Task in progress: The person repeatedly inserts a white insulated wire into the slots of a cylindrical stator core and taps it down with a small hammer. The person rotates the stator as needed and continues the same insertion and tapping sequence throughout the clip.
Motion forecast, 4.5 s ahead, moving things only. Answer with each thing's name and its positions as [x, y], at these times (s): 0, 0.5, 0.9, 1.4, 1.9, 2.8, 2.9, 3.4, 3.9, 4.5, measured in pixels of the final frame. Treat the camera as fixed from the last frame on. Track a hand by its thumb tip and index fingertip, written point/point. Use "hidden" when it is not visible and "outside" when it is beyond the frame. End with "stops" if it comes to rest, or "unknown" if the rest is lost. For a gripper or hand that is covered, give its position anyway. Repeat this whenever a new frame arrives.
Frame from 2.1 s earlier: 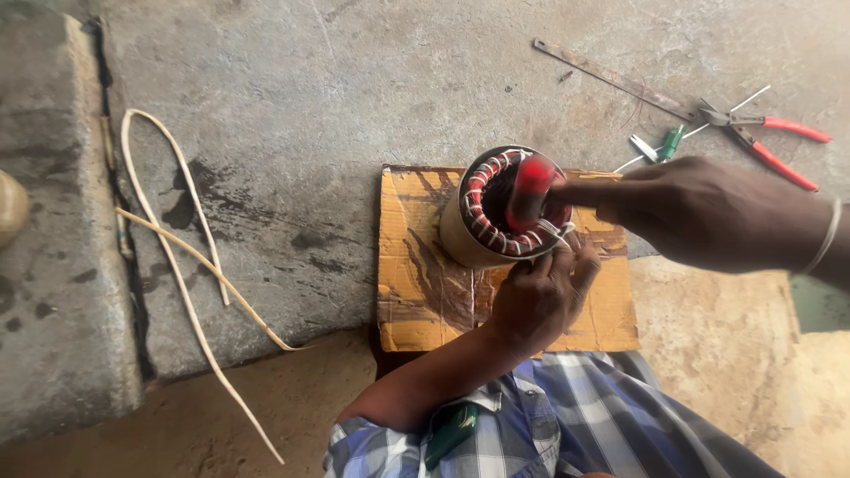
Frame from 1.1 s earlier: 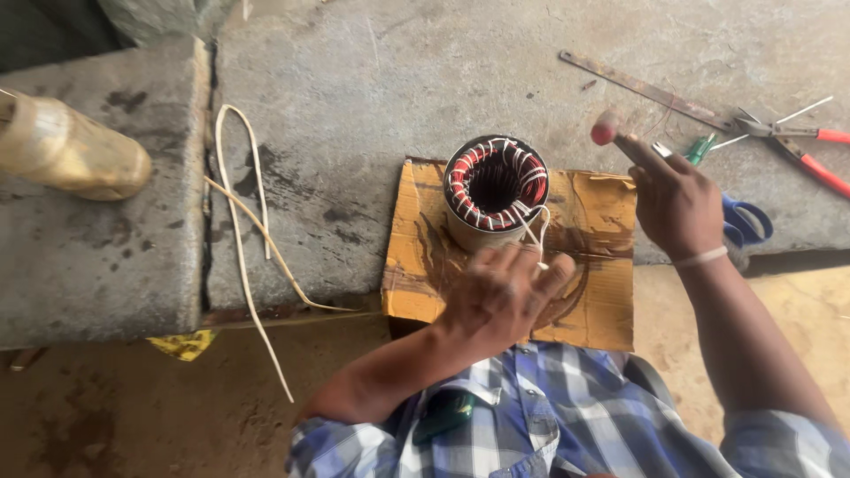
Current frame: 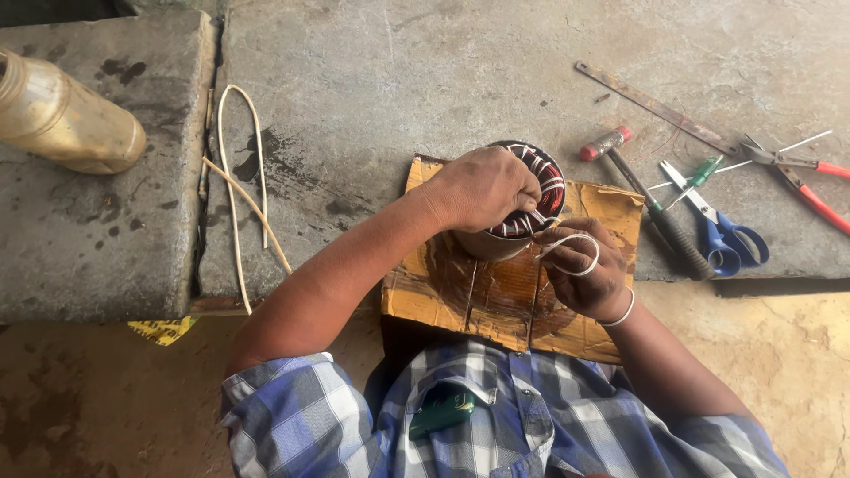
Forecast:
thin white lacing wire: [571, 252] [573, 249] [578, 236] [582, 235] [591, 220] [535, 192] [539, 196] [517, 176] [544, 212] [574, 254]
left hand: [534, 208]/[529, 204] [533, 205]/[531, 197] [549, 194]/[553, 179] [532, 209]/[528, 205] [539, 192]/[540, 193] [554, 149]/[549, 116] [559, 175]/[560, 143] [531, 124]/[557, 101] [688, 218]/[746, 219] [530, 208]/[535, 202]
right hand: [548, 257]/[546, 255] [544, 257]/[543, 253] [550, 245]/[552, 247] [549, 245]/[557, 247] [562, 236]/[570, 236] [553, 247]/[547, 236] [549, 252]/[545, 239] [535, 267]/[552, 250] [555, 228]/[545, 211] [565, 233]/[569, 229]

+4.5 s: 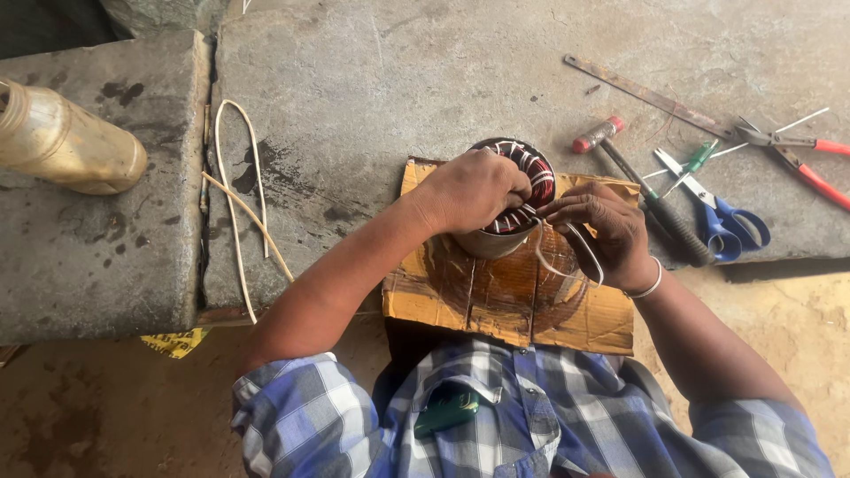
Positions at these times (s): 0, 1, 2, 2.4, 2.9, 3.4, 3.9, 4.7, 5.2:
small hammer with red faces: [640, 186] [640, 186] [640, 186] [640, 186] [640, 186] [635, 171] [679, 184] [594, 245] [568, 228]
thin white lacing wire: [564, 246] [541, 250] [536, 245] [476, 133] [617, 120] [550, 183] [549, 180] [543, 182] [540, 175]
left hand: [519, 202]/[524, 196] [529, 198]/[532, 195] [522, 179]/[522, 153] [488, 78]/[487, 46] [612, 142]/[667, 60] [531, 178]/[536, 173] [524, 194]/[536, 146] [514, 195]/[502, 180] [509, 182]/[502, 179]
right hand: [553, 225]/[557, 221] [552, 224]/[553, 223] [570, 223]/[556, 220] [556, 225]/[544, 212] [583, 128]/[572, 136] [600, 177]/[617, 140] [688, 194]/[678, 161] [606, 256]/[587, 231] [594, 251]/[577, 228]

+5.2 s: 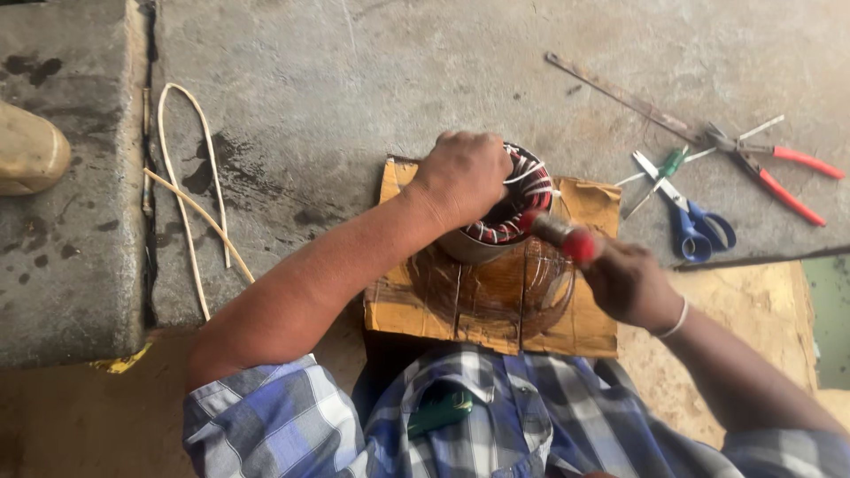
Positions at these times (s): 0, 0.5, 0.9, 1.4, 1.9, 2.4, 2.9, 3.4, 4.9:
small hammer with red faces: [591, 252] [705, 201] [572, 140] [509, 165] [496, 164] [527, 172] [528, 175] [592, 216] [777, 223]
cylindrical wound stator core: [497, 206] [495, 202] [498, 203] [516, 219] [519, 218] [522, 218] [523, 221] [508, 214] [483, 178]
thin white lacing wire: [531, 178] [566, 212] [566, 216] [570, 239] [575, 237] [579, 238] [581, 242] [556, 232] hidden
left hand: [499, 185]/[491, 182] [593, 259]/[585, 245] [576, 237]/[569, 228] [563, 242]/[560, 223] [567, 243]/[564, 223] [567, 240]/[561, 225] [573, 231]/[567, 223] [572, 249]/[566, 249] [699, 229]/[714, 218]
right hand: [587, 258]/[571, 235] [680, 215]/[681, 218] [601, 183]/[570, 144] [577, 197]/[523, 176] [573, 203]/[509, 182] [602, 196]/[544, 176] [604, 194]/[549, 185] [615, 246]/[605, 241] [554, 220]/[564, 216]

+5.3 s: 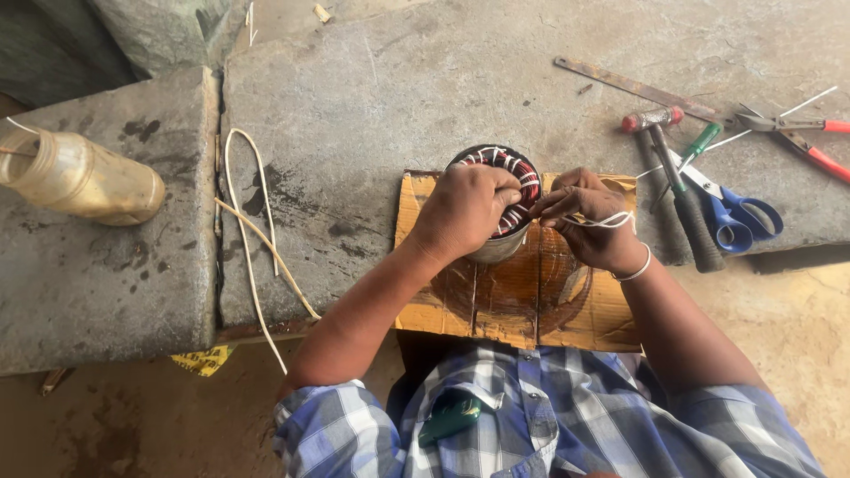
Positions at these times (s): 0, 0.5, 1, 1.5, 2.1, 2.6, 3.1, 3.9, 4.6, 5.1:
small hammer with red faces: [675, 182] [675, 182] [675, 182] [675, 182] [675, 182] [684, 161] [698, 153] [606, 242] [609, 143] [551, 153]
cylindrical wound stator core: [495, 203] [491, 205] [491, 201] [491, 201] [512, 194] stops
thin white lacing wire: [598, 220] [599, 215] [438, 154] [502, 103] [584, 119] [548, 167] [543, 160] [543, 154] [562, 187] [573, 193]
left hand: [520, 194]/[516, 191] [525, 180]/[518, 173] [400, 140]/[388, 104] [482, 115]/[475, 54] [546, 162]/[547, 166] [531, 166]/[532, 162] [526, 154]/[524, 160] [520, 142]/[514, 153] [624, 205]/[611, 193] [614, 211]/[605, 196]
right hand: [544, 219]/[552, 222] [540, 209]/[549, 210] [544, 220]/[543, 214] [500, 164]/[507, 169] [600, 111]/[602, 67] [698, 148]/[719, 125] [703, 174]/[711, 140] [624, 275]/[616, 231] [666, 185]/[619, 152] [625, 159]/[551, 153]

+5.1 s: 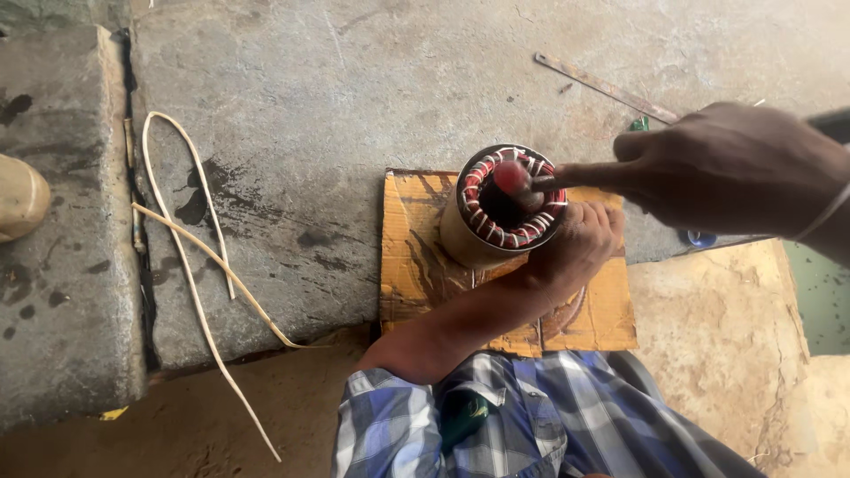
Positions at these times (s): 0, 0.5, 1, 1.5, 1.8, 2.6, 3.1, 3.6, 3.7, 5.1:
small hammer with red faces: [568, 178] [648, 182] [646, 162] [646, 162] [646, 162] [646, 162] [646, 162] [646, 162] [646, 162] [640, 154]
cylindrical wound stator core: [503, 206] [505, 204] [505, 204] [507, 207] [514, 207] [523, 207] [518, 208] [518, 208] [518, 208] [508, 209]
thin white lacing wire: [552, 206] [554, 201] [524, 205] [506, 196] [553, 268] [544, 267] [536, 214] [494, 152] [536, 159] [538, 179]
left hand: [591, 224]/[585, 210] [601, 224]/[595, 217] [499, 197]/[504, 185] [497, 149]/[503, 154] [602, 352]/[609, 338] [537, 215]/[534, 209] [558, 230]/[566, 218] [469, 31]/outside [528, 59]/[616, 26] [518, 196]/[516, 133]
right hand: [632, 184]/[558, 174] [658, 205]/[642, 179] [566, 121]/[546, 88] [578, 184]/[529, 160] [552, 257]/[545, 245] [536, 272]/[542, 269] [542, 272]/[547, 269] [566, 245]/[583, 220] [577, 212]/[597, 159] [631, 166]/[639, 165]

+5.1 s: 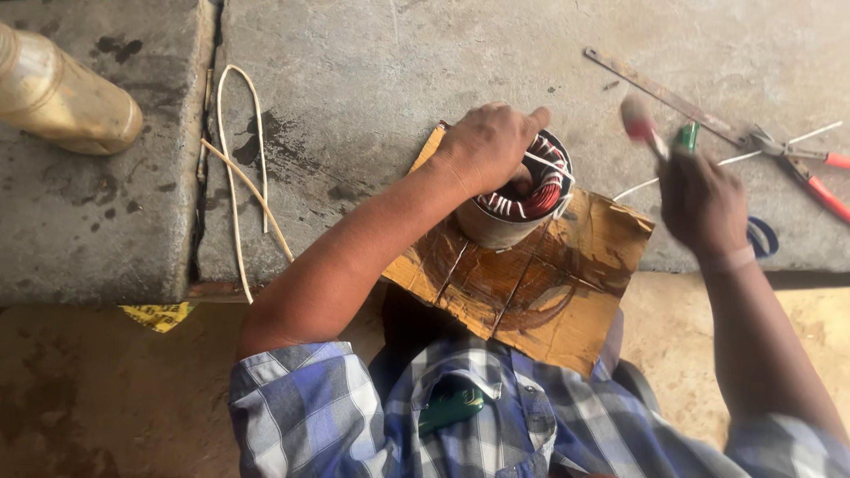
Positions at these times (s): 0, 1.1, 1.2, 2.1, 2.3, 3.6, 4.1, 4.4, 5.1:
small hammer with red faces: [669, 159] [594, 246] [616, 263] [649, 155] [594, 163] [613, 203] [613, 217] [600, 202] [604, 144]
thin white lacing wire: [551, 166] [562, 162] [560, 161] [552, 221] stops
left hand: [530, 180]/[536, 119] [538, 126]/[537, 128] [539, 124]/[537, 130] [575, 259]/[573, 247] [580, 260]/[575, 247] [573, 262]/[570, 254] [564, 258]/[564, 252] [558, 255]/[571, 246] [559, 255]/[558, 246]
right hand: [656, 169]/[665, 169] [598, 265]/[574, 234] [601, 263]/[574, 230] [669, 195]/[654, 135] [637, 200]/[595, 156] [638, 238]/[632, 217] [644, 284]/[622, 249] [596, 264]/[577, 221] [619, 194]/[583, 167]

